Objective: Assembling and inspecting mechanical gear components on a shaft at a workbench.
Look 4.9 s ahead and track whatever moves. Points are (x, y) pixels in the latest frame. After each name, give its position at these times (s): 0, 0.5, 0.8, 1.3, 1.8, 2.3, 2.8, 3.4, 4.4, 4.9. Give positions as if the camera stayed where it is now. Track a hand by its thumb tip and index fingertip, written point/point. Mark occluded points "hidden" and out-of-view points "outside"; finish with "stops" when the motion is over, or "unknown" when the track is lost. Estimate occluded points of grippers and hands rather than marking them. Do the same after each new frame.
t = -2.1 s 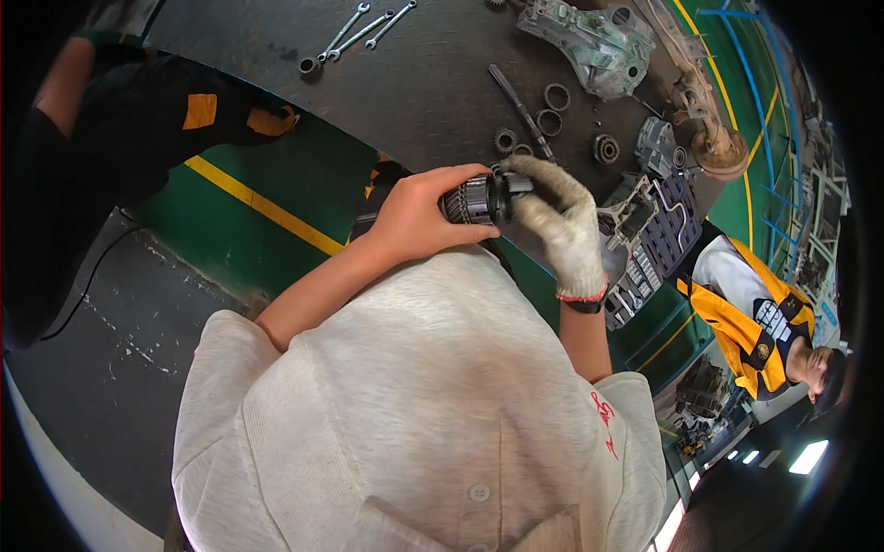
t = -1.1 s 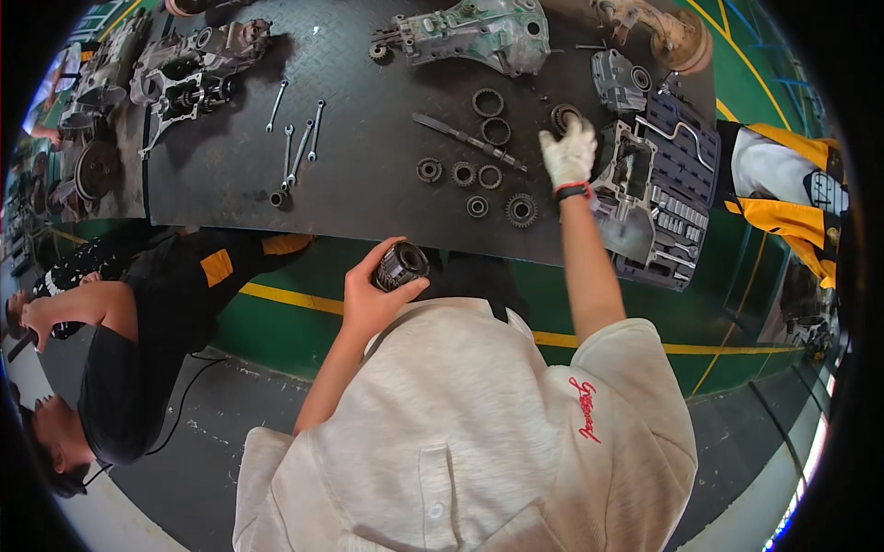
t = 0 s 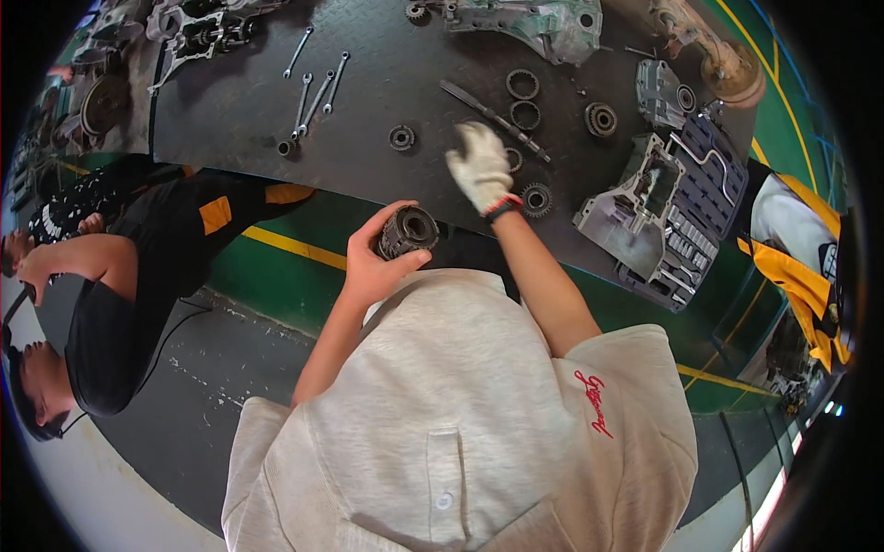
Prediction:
gear shaft assembly: (407, 232) (409, 230) (412, 229) (398, 228) (392, 232) (401, 231) (469, 256) (479, 264) (466, 285) (467, 296)
small helical gear with collar: (485, 152) (485, 152) (485, 152) (485, 152) (493, 163) (502, 178) (502, 254) (511, 268) (520, 287) (503, 305)
left hand: (428, 256)/(414, 208) (428, 254)/(418, 207) (429, 254)/(420, 206) (416, 252)/(408, 208) (407, 254)/(399, 212) (414, 249)/(410, 206) (492, 285)/(484, 221) (494, 297)/(492, 233) (484, 334)/(493, 248) (485, 319)/(491, 261)
right hand: (454, 156)/(461, 128) (480, 208)/(483, 184) (521, 213)/(541, 185) (519, 209)/(538, 187) (471, 170)/(479, 144) (520, 161)/(490, 162) (500, 249)/(503, 217) (499, 275)/(505, 231) (539, 260)/(502, 250) (482, 321)/(500, 259)

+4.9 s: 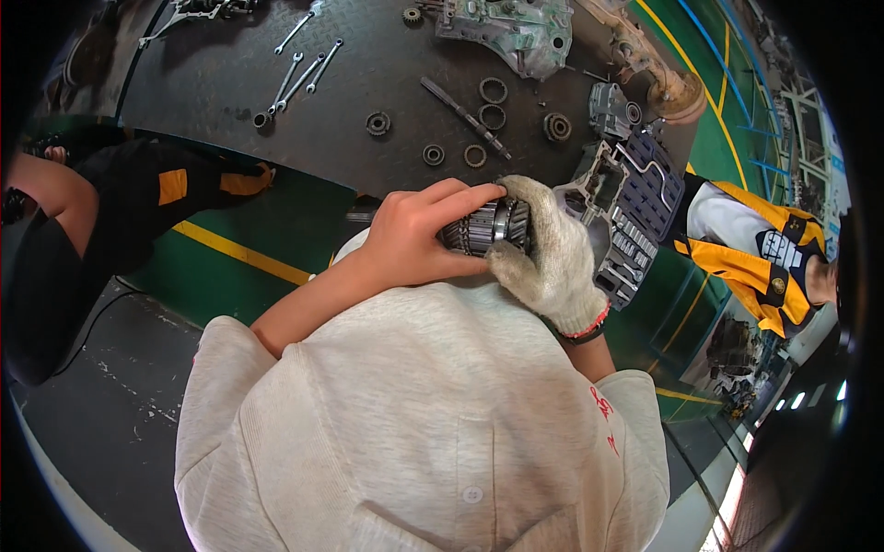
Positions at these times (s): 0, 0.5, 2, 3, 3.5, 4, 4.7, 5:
gear shaft assembly: (470, 229) (436, 220) (426, 203) (418, 209) (412, 210) (406, 213) (413, 204) (414, 204)
small helical gear with collar: (514, 225) (518, 167) hidden hidden (458, 180) stops
brass synchronizer ring: (475, 156) (475, 156) (475, 156) (475, 156) (464, 146) stops
left hand: (483, 258)/(498, 191) (455, 254)/(455, 187) (444, 227)/(434, 180) (446, 227)/(423, 188) (439, 226)/(415, 188) (432, 229)/(411, 190) (434, 221)/(417, 183) (437, 222)/(420, 183)
right hand: (489, 248)/(510, 184) (533, 166)/(521, 153) (442, 187)/(451, 169) (431, 165)/(435, 143) (458, 160)/(462, 139) (448, 157)/(462, 139) (481, 213)/(491, 179) (480, 209)/(494, 181)

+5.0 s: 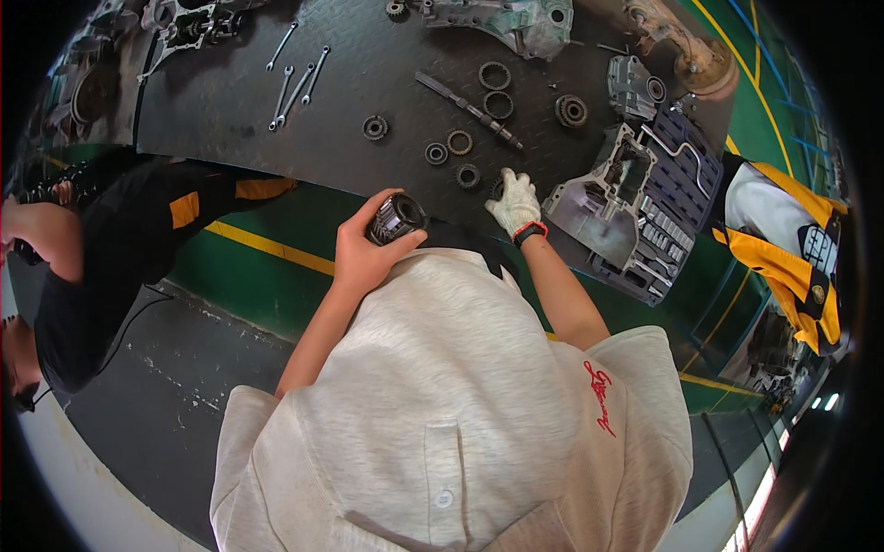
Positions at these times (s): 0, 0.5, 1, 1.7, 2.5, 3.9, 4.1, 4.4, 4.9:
dark synchronizer sleeve ring: (570, 112) (570, 112) (570, 112) (562, 113) (541, 164) stops
helical gear with cone face: hidden hidden hidden hidden (559, 114) (547, 124) (537, 124) stops
splined synchronizer hub: (572, 110) (572, 110) (572, 110) (572, 110) (572, 110) (553, 122) (557, 123) (574, 120) (570, 123)
right hand: (495, 203)/(508, 173) (508, 177)/(491, 175) (490, 194)/(519, 172) (553, 115)/(571, 102) (534, 152)/(559, 137) (537, 135)/(551, 119) (540, 135)/(550, 120) (558, 128)/(570, 111) (548, 137)/(552, 103)

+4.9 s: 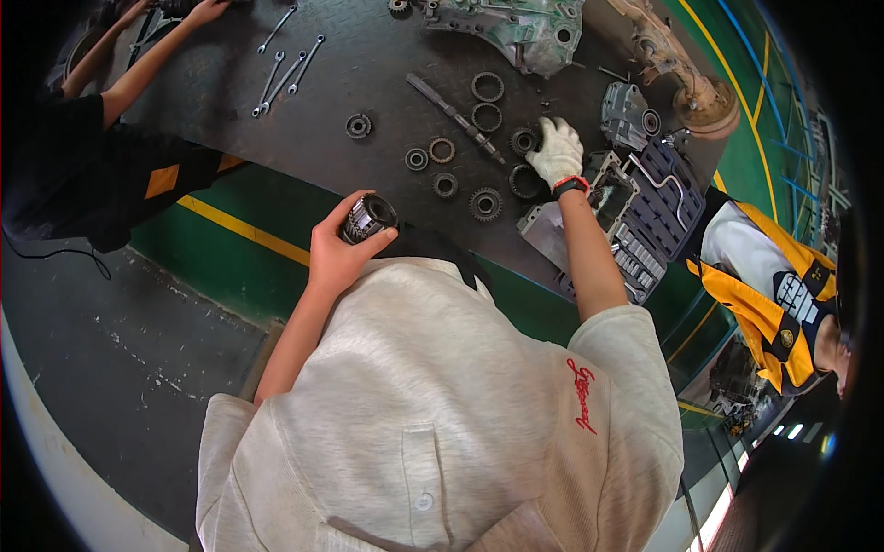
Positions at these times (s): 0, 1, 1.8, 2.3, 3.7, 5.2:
gear shaft assembly: (367, 219) (406, 232) (384, 320) (375, 323) (352, 360) (334, 289)
helical gear with cone face: (524, 141) (544, 285) (456, 326) (399, 347) (436, 383) (396, 409)
left hand: (392, 233)/(374, 197) (422, 265)/(421, 201) (406, 351)/(407, 274) (377, 346)/(381, 274) (371, 394)/(342, 313) (344, 352)/(370, 270)
right hand: (534, 156)/(543, 123) (554, 294)/(529, 219) (451, 338)/(501, 240) (409, 339)/(448, 245) (471, 400)/(477, 304) (417, 378)/(477, 329)

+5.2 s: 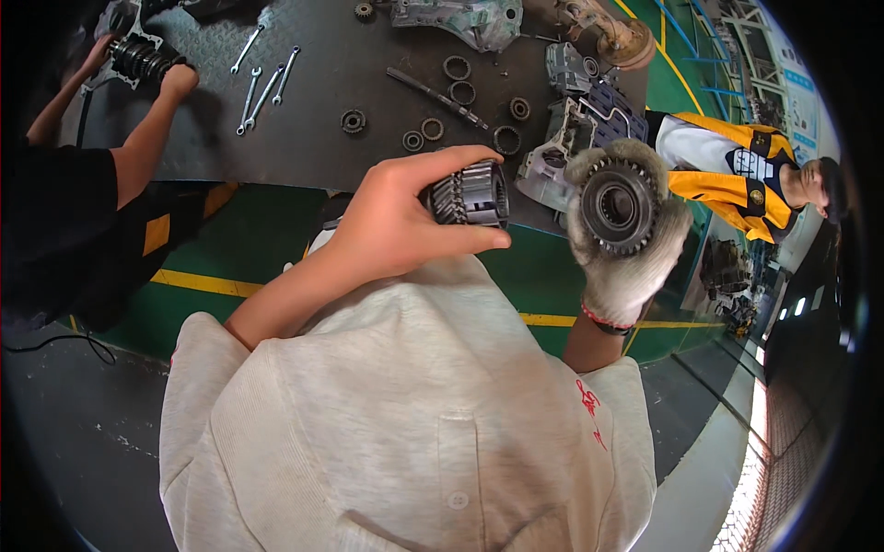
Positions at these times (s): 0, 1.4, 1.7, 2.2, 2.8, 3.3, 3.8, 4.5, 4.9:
gear shaft assembly: (467, 195) (467, 168) (469, 173) (478, 189) (472, 206) (459, 205) (461, 186) (435, 200) (423, 200)
brass synchronizer ring: (431, 130) (431, 130) (431, 130) (431, 130) (431, 130) (451, 139) (503, 164) (467, 186) (450, 186)
helical gear with cone face: (619, 206) (559, 181) (533, 134) (484, 88) (491, 86) stops
left hand: (494, 251)/(497, 167) (472, 192)/(483, 143) (479, 193)/(471, 157) (493, 202)/(470, 172) (483, 222)/(465, 184) (473, 219)/(451, 178) (497, 208)/(464, 148) (458, 229)/(449, 147) (448, 227)/(430, 139)
right hand: (602, 200)/(620, 152) (580, 167)/(561, 155) (543, 109)/(536, 117) (482, 72)/(483, 78) (482, 83)/(483, 78) (433, 136)/(422, 125) (510, 219)/(524, 135) (484, 238)/(453, 143) (463, 241)/(448, 155)

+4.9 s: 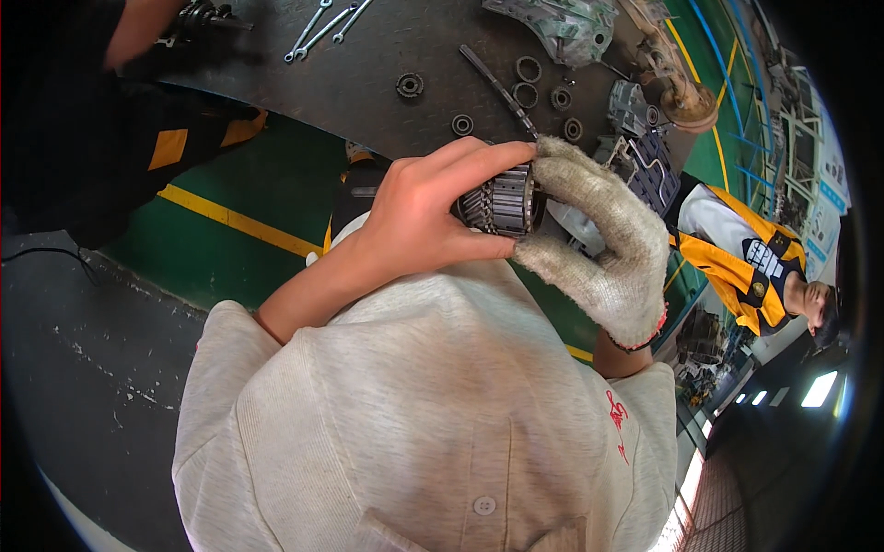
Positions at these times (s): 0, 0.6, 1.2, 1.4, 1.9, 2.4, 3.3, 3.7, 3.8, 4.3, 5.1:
gear shaft assembly: (493, 201) (499, 183) (521, 200) (531, 207) (532, 212) (523, 208) (527, 208) (531, 199) (532, 196) (535, 189) (566, 189)
brass synchronizer ring: (530, 200) (539, 180) (553, 201) (571, 208) (599, 213) (555, 206) (558, 203) (562, 194) (562, 190) (565, 182) (594, 185)
splined synchronizer hub: (572, 130) (572, 130) (572, 130) (572, 130) (572, 130) (572, 130) (571, 130) (582, 139) (583, 140) (562, 149) (609, 184)
left hand: (505, 236)/(526, 146) (525, 236)/(536, 134) (541, 249)/(560, 148) (549, 264)/(577, 161) (550, 270)/(567, 160) (530, 258)/(539, 170) (546, 253)/(523, 165) (548, 244)/(527, 156) (548, 241)/(529, 154) (553, 229)/(535, 149) (566, 212)/(581, 154)
right hand: (524, 259)/(544, 171) (550, 253)/(574, 152) (523, 251)/(575, 166) (524, 250)/(588, 179) (540, 252)/(593, 178) (602, 156)/(609, 143) (563, 135)/(574, 121) (590, 148)/(582, 132) (592, 150)/(583, 134) (554, 158)/(561, 137) (608, 231)/(596, 149)

